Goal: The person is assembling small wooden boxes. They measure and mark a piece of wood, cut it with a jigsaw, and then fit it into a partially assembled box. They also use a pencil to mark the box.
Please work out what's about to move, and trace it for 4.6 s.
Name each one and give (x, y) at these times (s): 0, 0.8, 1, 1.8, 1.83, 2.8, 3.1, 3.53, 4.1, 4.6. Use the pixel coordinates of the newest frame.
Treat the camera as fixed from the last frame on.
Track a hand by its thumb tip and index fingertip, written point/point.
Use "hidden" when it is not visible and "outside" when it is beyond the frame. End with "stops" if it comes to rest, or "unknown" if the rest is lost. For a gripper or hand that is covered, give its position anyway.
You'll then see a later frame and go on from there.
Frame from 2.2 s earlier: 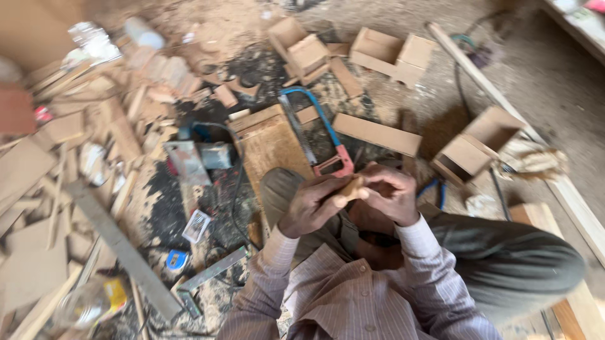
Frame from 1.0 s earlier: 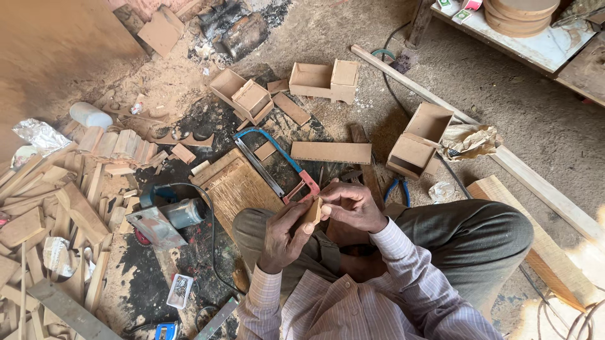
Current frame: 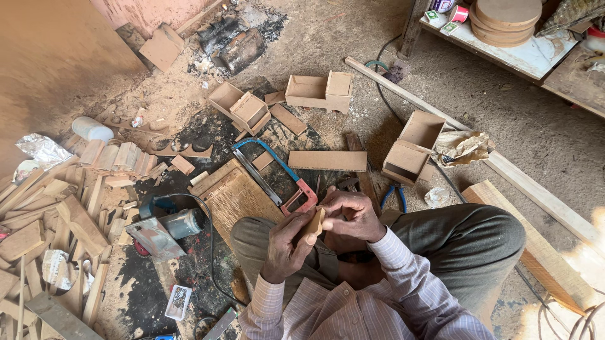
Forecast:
left hand: (315, 234)/(313, 208) (313, 231)/(313, 210) (313, 230)/(314, 210) (318, 223)/(300, 197) (319, 224)/(300, 197) (312, 222)/(302, 199) (310, 221)/(302, 201) (311, 220)/(301, 200) (310, 216)/(299, 197) (291, 226)/(283, 215)
right hand: (325, 224)/(324, 212) (330, 211)/(320, 207) (330, 209)/(320, 208) (325, 221)/(317, 200) (325, 220)/(317, 201) (327, 223)/(334, 214) (326, 223)/(336, 217) (325, 221)/(337, 216) (327, 216)/(341, 214) (388, 196)/(400, 188)

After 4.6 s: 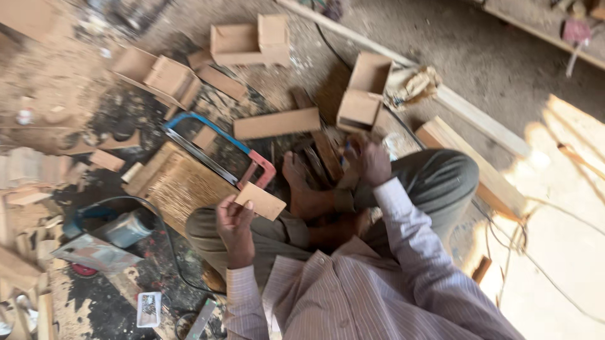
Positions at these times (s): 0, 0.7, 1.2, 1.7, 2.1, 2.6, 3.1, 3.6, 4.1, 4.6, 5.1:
small rectangular wooden panel: (261, 201) (262, 202) (239, 194) (215, 182) (242, 170) (261, 172) (263, 173) stops
partially assembled truck-shaped wooden box: (364, 92) (361, 90) (332, 126) (269, 170) (266, 194) (266, 191) (268, 192) (267, 190) (266, 191) stops
left hand: (248, 205)/(235, 194) (265, 215)/(243, 204) (237, 209)/(227, 203) (220, 203)/(204, 194) (247, 186)/(227, 174) (266, 187)/(246, 174) (269, 187)/(249, 178) (273, 193)/(250, 180) (253, 187)/(247, 172) (262, 199)/(239, 177) (261, 201)/(240, 180)
right hand: (343, 150)/(353, 139) (370, 112)/(382, 105) (361, 98)/(362, 98) (294, 142)/(298, 140) (283, 164)/(286, 159) (288, 171)/(277, 152) (293, 176)/(277, 151) (292, 172)/(274, 149) stops

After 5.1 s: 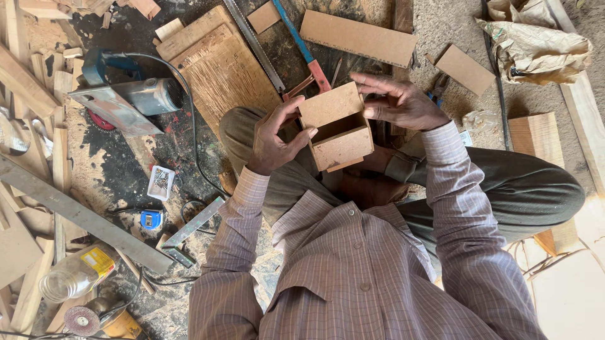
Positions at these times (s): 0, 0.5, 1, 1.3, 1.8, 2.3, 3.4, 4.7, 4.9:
left hand: (314, 131)/(300, 97) (315, 135)/(302, 98) (304, 132)/(299, 95) (318, 136)/(300, 98) (316, 134)/(302, 101) (316, 135)/(300, 101) (320, 138)/(297, 96) (355, 156)/(339, 113) (354, 156)/(339, 113)
right hand: (367, 114)/(355, 78) (368, 113)/(359, 81) (369, 113)/(361, 79) (370, 113)/(360, 81) (369, 116)/(359, 82) (369, 113)/(359, 81) (350, 108)/(353, 79) (355, 112)/(360, 74) (370, 111)/(364, 86)

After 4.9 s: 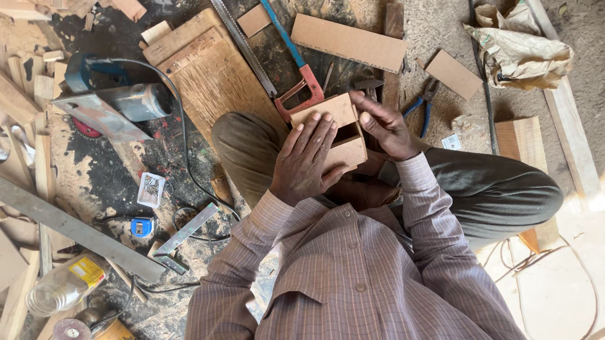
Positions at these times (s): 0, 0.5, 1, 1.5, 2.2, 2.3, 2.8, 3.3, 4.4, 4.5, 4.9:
small rectangular wooden panel: (324, 113) (318, 117) (318, 108) (319, 105) (321, 101) (321, 100) (322, 100) (323, 108) (326, 113) stops
left hand: (347, 163)/(332, 122) (340, 165)/(325, 125) (340, 159)/(327, 117) (342, 157)/(327, 114) (343, 153)/(330, 110) (343, 153)/(330, 110) (343, 152)/(329, 110) (345, 159)/(333, 117) (350, 164)/(334, 120) (346, 166)/(329, 123) (309, 144)/(300, 123)

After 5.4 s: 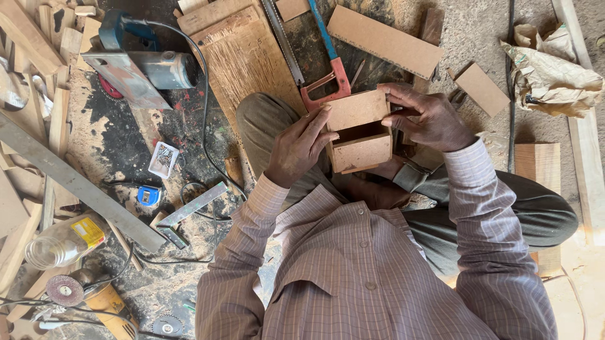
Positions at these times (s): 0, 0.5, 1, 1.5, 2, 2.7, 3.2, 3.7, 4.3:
left hand: (336, 137)/(328, 107) (343, 138)/(344, 112) (342, 141)/(337, 109) (388, 169)/(382, 126) (380, 165)/(373, 129) (375, 165)/(366, 121) (373, 166)/(359, 125) (371, 162)/(359, 123) (377, 157)/(363, 126)
right hand: (386, 125)/(383, 87) (385, 125)/(382, 87) (385, 126)/(381, 87) (386, 124)/(382, 85) (385, 125)/(381, 86) (385, 125)/(380, 87) (405, 113)/(411, 64) (399, 103)/(408, 96) (366, 83)/(351, 66)

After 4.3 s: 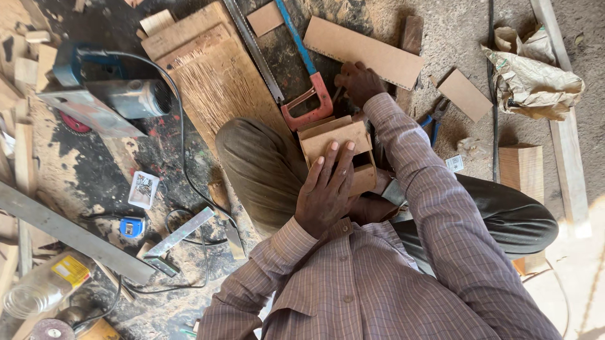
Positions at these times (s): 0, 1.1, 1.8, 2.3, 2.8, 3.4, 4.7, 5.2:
pencil: (337, 93) (365, 91) (411, 94) (403, 104) (399, 106) (399, 106) (403, 106) (404, 106)
right hand: (347, 98)/(331, 81) (365, 91)/(367, 81) (394, 103)/(394, 96) (380, 121)/(377, 111) (381, 123)/(373, 114) (378, 124)/(372, 117) (383, 127)/(380, 122) (384, 129)/(380, 122)

